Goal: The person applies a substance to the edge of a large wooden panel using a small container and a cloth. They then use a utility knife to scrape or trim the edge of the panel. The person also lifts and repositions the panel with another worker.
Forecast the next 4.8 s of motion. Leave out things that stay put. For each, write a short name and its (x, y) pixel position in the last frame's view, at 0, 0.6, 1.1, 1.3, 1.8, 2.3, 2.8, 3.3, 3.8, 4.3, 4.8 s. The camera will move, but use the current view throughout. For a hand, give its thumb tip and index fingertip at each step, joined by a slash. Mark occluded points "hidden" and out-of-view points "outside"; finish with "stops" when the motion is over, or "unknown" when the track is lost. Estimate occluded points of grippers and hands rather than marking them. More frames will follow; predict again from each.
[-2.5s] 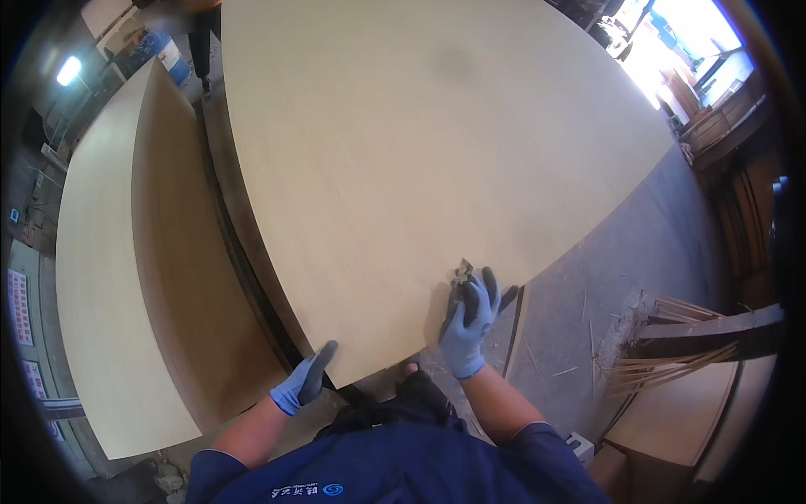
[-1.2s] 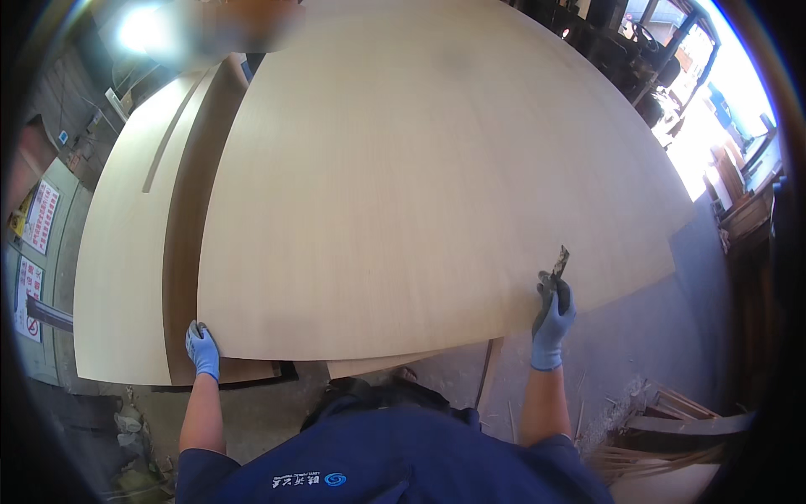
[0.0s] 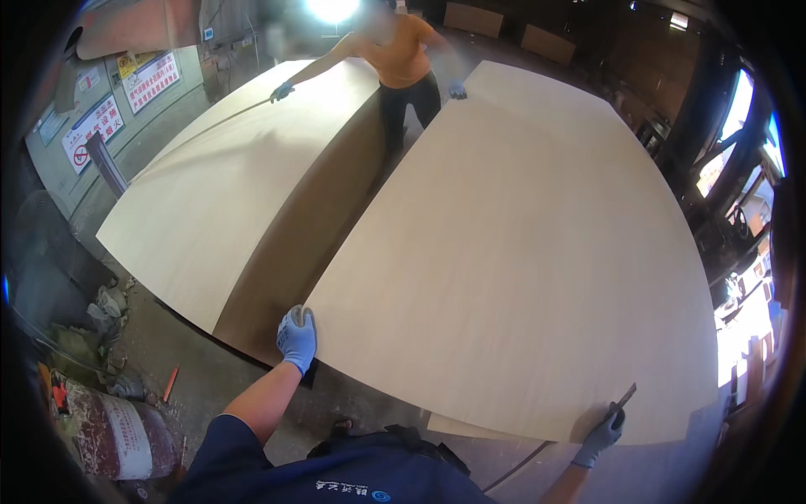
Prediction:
large pale plywood panel: (516, 233) (557, 259) (522, 243) (511, 246) (531, 234) (546, 246) (552, 238) (549, 236) (545, 227) (537, 234) (533, 228)
metal utility knife: (622, 401) (609, 394) (617, 394) (621, 391) (612, 391) (608, 404) (607, 406) (607, 405) (612, 411) (617, 411) (621, 412)
left hand: (306, 311)/(299, 309) (302, 307)/(296, 298) (319, 314)/(309, 304) (325, 313)/(313, 303) (326, 318)/(309, 318) (330, 356)/(317, 352) (326, 357)/(316, 353) (327, 356)/(317, 353) (332, 357)/(325, 357) (337, 363)/(333, 361) (342, 369)/(338, 363)
right hand: (615, 411)/(614, 405) (599, 405)/(600, 404) (609, 406)/(609, 400) (614, 402)/(614, 397) (604, 405)/(605, 402) (597, 417)/(600, 414) (593, 419)/(600, 415) (594, 420)/(598, 416) (603, 419)/(601, 414) (608, 418)/(605, 414) (612, 419)/(609, 415)

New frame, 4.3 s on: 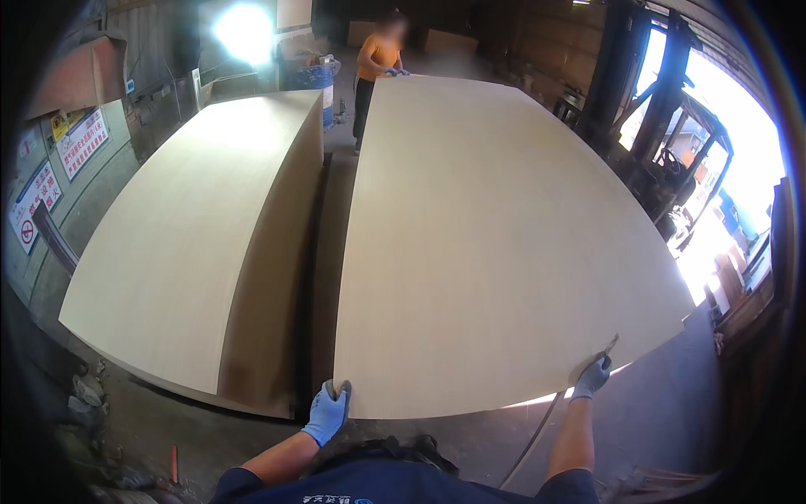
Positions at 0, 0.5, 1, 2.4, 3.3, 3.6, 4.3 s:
large pale plywood panel: (491, 220) (478, 215) (455, 230) (147, 171) (136, 278) (129, 277) (149, 245)
metal utility knife: (608, 348) (612, 348) (600, 366) hidden (241, 332) (270, 289) (251, 273)
left hand: (347, 386)/(340, 386) (351, 392)/(344, 388) (307, 407)/(317, 411) (306, 392)/(315, 396) (228, 417)/(208, 409) (217, 411)/(205, 402) (182, 379)/(170, 369)
right hand: (602, 356)/(598, 355) (606, 356)/(602, 355) (596, 378)/(591, 377) unknown

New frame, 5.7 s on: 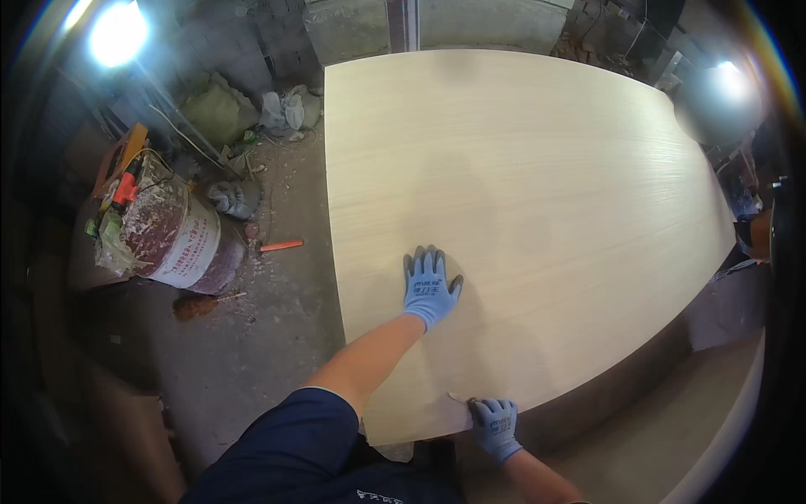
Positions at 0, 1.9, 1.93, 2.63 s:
large pale plywood panel: (523, 208) (264, 122) stops
metal utility knife: (463, 401) (137, 250) (134, 251) (120, 190)
clear yellowish plastic bag: (113, 248) (113, 248) (113, 248) (125, 217)
left hand: (457, 279)/(438, 252) (132, 278)/(140, 278) (135, 273)/(144, 273) (111, 216)/(116, 225)
right hand: (473, 411)/(473, 406) (137, 256)/(142, 256) (134, 257)/(138, 258) (122, 198)/(121, 199)

